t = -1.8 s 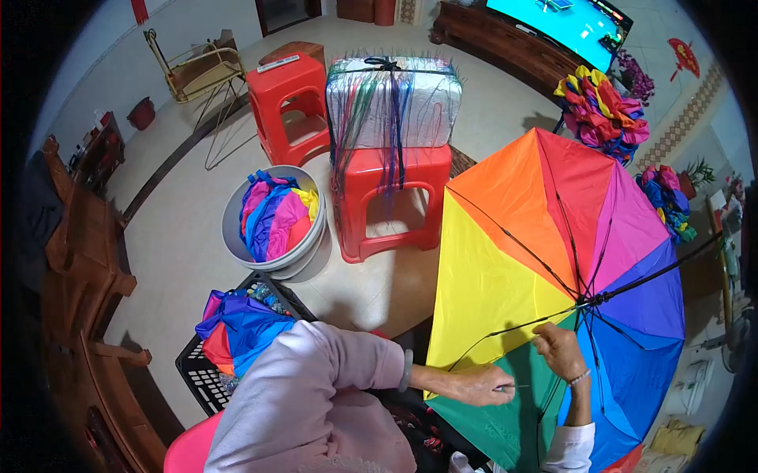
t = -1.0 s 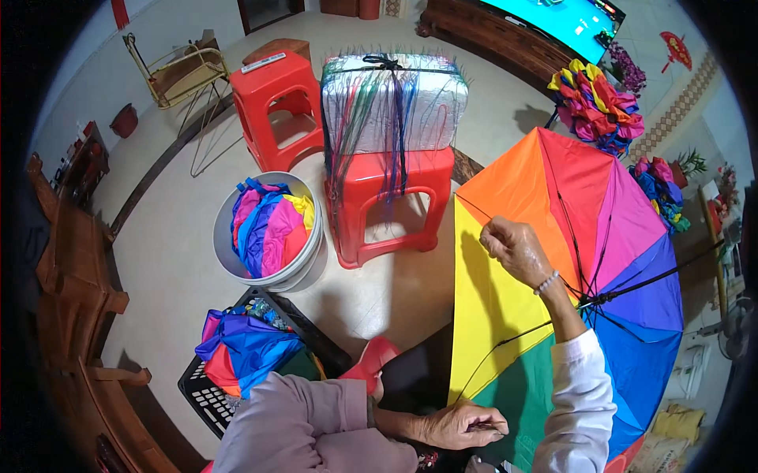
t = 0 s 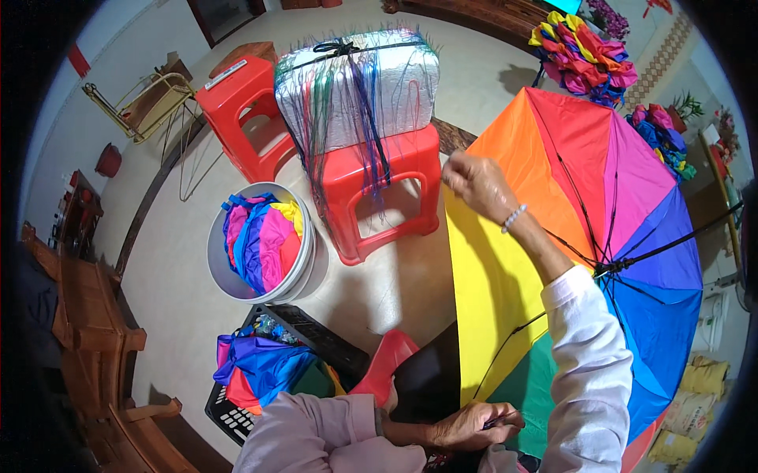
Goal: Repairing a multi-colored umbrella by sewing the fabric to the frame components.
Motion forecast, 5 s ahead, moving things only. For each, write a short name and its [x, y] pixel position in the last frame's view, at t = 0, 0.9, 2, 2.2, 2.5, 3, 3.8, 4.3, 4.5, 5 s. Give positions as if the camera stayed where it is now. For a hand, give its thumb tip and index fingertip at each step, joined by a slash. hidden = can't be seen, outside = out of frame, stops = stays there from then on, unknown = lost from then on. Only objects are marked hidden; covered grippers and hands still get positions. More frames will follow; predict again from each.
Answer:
blue thread snips: [494, 422] hidden hidden [483, 397] [435, 269] [497, 292] [482, 280] [506, 296] [505, 306] [517, 304]
needle with green thread: hidden hidden [480, 70] [537, 96] [548, 242] [587, 271] [599, 302] [588, 314] [613, 324] [649, 338]
left hand: [512, 430]/[515, 425] [514, 422]/[517, 420] [512, 417]/[513, 415] [505, 404]/[512, 396] [485, 265]/[478, 228] [525, 294]/[526, 298] [506, 291]/[506, 272] [526, 319]/[528, 296] [522, 321]/[516, 320] [521, 321]/[510, 319]
right hand: [446, 176]/[454, 179] [421, 46]/[423, 41] [488, 68]/[483, 73] [561, 92]/[550, 98] [584, 208]/[575, 212] [613, 257]/[603, 254] [643, 284]/[631, 275] [679, 281]/[671, 281] [668, 275]/[658, 258] [668, 335]/[664, 328]

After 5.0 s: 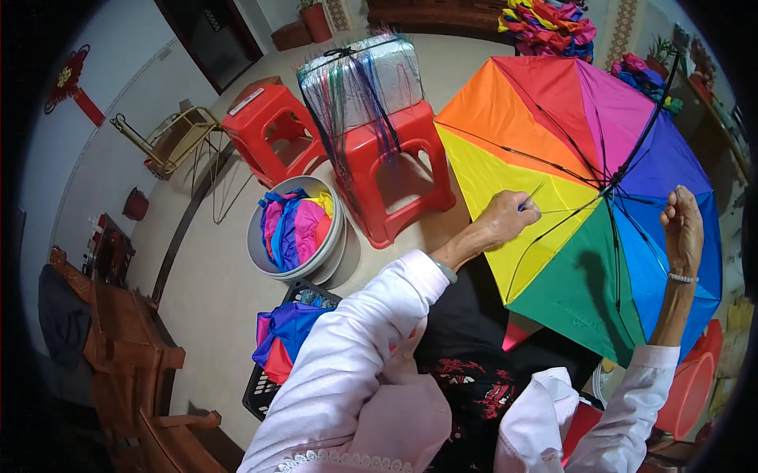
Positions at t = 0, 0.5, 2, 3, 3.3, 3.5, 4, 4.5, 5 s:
rainbow umbrella: [592, 195] [592, 195] [586, 199] [576, 240] [568, 250] stops
blue thread snips: [528, 201] [521, 206] [549, 264] [526, 254] [526, 251] [526, 251] [522, 251] stops
needle with green thread: [666, 201] [668, 263] hidden [558, 255] [548, 255] [546, 256] [536, 259] stops
left hand: [537, 215]/[528, 220] [525, 220]/[517, 223] [542, 271]/[537, 269] [534, 265]/[531, 273] [533, 262]/[530, 268] [534, 262]/[531, 268] [536, 260]/[532, 268] [527, 255]/[527, 262] [527, 255]/[525, 262]
right hand: [681, 190]/[674, 185] [686, 246]/[679, 244] [709, 257]/[708, 247] [561, 260]/[558, 260] [553, 265]/[551, 262] [550, 272]/[548, 268] [541, 266]/[540, 262] [544, 265]/[543, 267] [541, 270]/[538, 276]

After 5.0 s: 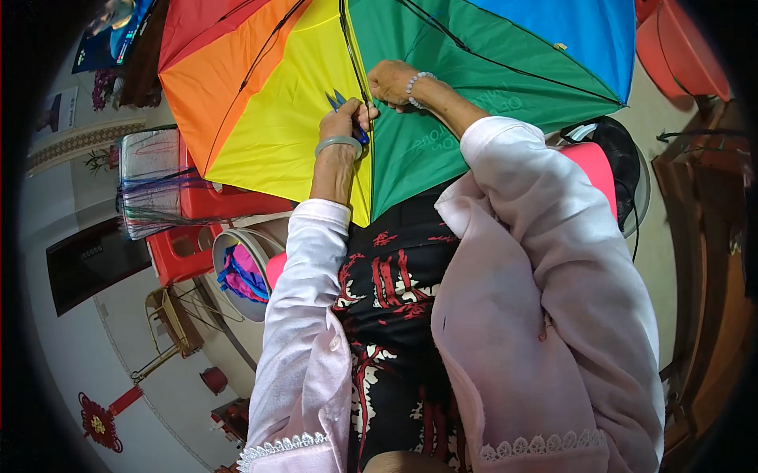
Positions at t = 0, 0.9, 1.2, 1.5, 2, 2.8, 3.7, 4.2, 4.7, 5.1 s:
rainbow umbrella: [397, 44] [399, 46] [395, 45] [383, 30] [377, 42] [380, 40] [381, 46] [385, 45] stops
needle with green thread: [368, 89] [366, 93] [363, 87] [372, 67] [382, 25] [383, 83] [380, 91] stops
left hand: [355, 100]/[362, 106] [353, 100]/[361, 105] [359, 98]/[366, 106] [360, 93]/[369, 101] [370, 88]/[374, 101] [368, 95]/[372, 102] stops
right hand: [382, 93]/[387, 99] [376, 93]/[374, 98] [373, 91]/[373, 95] [382, 64]/[384, 64] [384, 19]/[396, 27] [391, 83]/[392, 78] [391, 90]/[391, 85] stops

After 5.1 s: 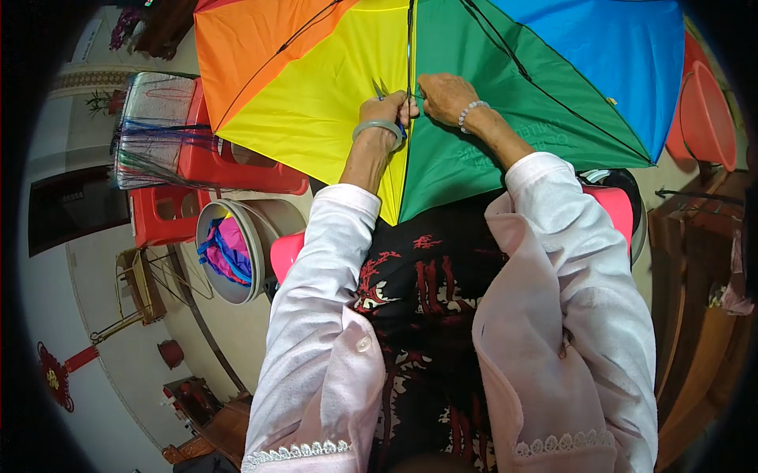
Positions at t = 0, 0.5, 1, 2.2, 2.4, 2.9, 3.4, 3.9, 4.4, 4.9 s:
needle with green thread: [418, 91] [416, 90] [417, 91] [418, 92] [420, 96] [420, 91] [436, 93] stops
left hand: [404, 92]/[405, 103] [405, 97]/[405, 105] [405, 93]/[407, 100] [400, 93]/[404, 98] [395, 95]/[401, 98] [397, 92]/[402, 99] [400, 92]/[403, 99] [387, 95]/[393, 98] [391, 92]/[394, 97] [403, 89]/[405, 98]
right hand: [429, 98]/[430, 92] [425, 92]/[426, 89] [426, 90]/[427, 90] [423, 85]/[429, 90] [425, 92]/[433, 95] [424, 88]/[431, 92] [443, 87]/[453, 89] [444, 86]/[450, 86] [452, 88]/[457, 84] [449, 89]/[456, 88]

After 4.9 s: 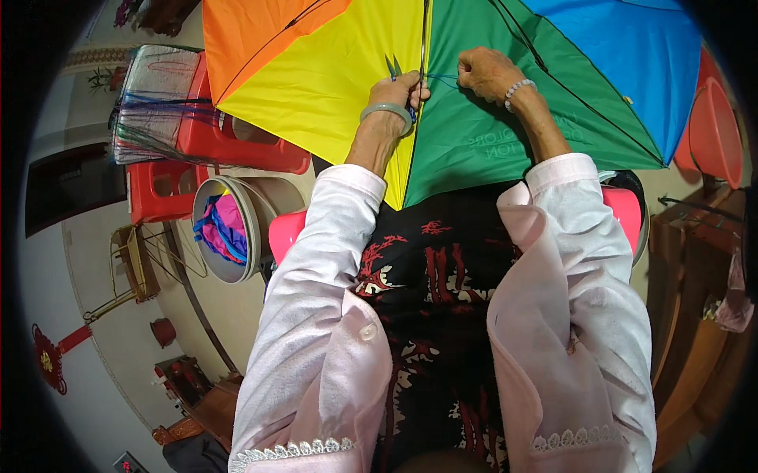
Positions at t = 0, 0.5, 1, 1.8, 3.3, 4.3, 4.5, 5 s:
rainbow umbrella: [450, 45] [449, 45] [446, 38] [444, 36] [445, 39] [466, 7] [461, 7] [437, 5]
blue thread snips: [396, 73] [397, 73] [402, 73] [404, 72] [398, 70] [392, 41] [392, 37] [376, 34]
needle with green thread: [454, 77] [446, 90] [438, 84] [431, 80] [506, 36] [535, 0] [498, 26] [413, 38]
left hand: [417, 73]/[419, 82] [420, 73]/[424, 81] [422, 69]/[429, 77] [428, 68]/[428, 82] [425, 70]/[426, 81] [432, 56]/[427, 51] [421, 43]/[419, 46] [404, 34]/[406, 40]
right hand: [465, 76]/[472, 76] [451, 106]/[463, 95] [442, 90]/[452, 85] [437, 78]/[444, 79] [511, 9]/[509, 15] outside [508, 18]/[509, 19] [415, 54]/[418, 53]

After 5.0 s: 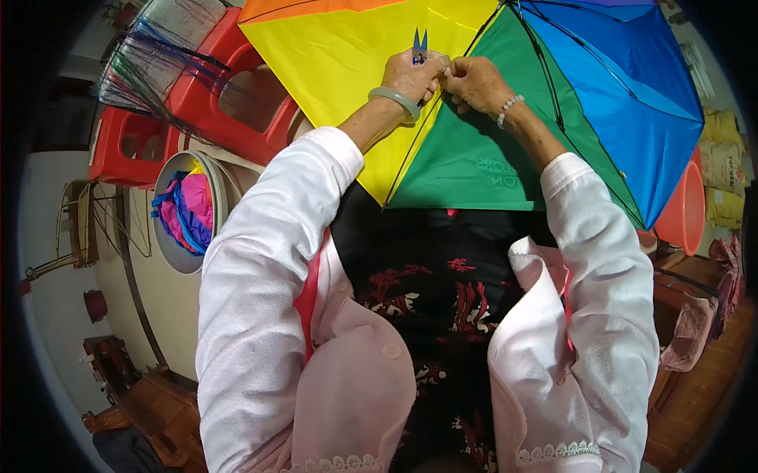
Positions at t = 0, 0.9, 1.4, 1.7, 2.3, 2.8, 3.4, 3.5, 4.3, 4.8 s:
rainbow umbrella: [486, 47] [480, 54] [490, 38] [490, 38] [490, 38] [482, 46] [476, 57] [476, 57] [481, 47] [468, 27]
blue thread snips: [419, 53] [434, 64] [413, 49] [414, 44] [421, 50] [441, 58] [429, 75] [429, 76] [425, 78] [363, 45]
needle with green thread: [448, 69] [560, 63] [486, 59] [442, 63] [514, 24] [536, 58] [580, 75] [580, 76] [642, 72] hidden
left hand: [445, 63]/[444, 68] [438, 77]/[423, 72] [440, 59]/[438, 66] [440, 51]/[437, 62] [440, 63]/[431, 74] [448, 70]/[439, 66] [418, 88]/[408, 87] [417, 88]/[408, 86] [422, 95]/[407, 92] [361, 55]/[343, 48]
right hand: [445, 84]/[447, 83] [566, 49]/[570, 53] [497, 57]/[495, 60] [443, 71]/[446, 73] [528, 26]/[517, 25] [559, 48]/[548, 45] [599, 70]/[589, 64] [599, 70]/[589, 64] [661, 82]/[650, 72] [663, 135]/[665, 135]

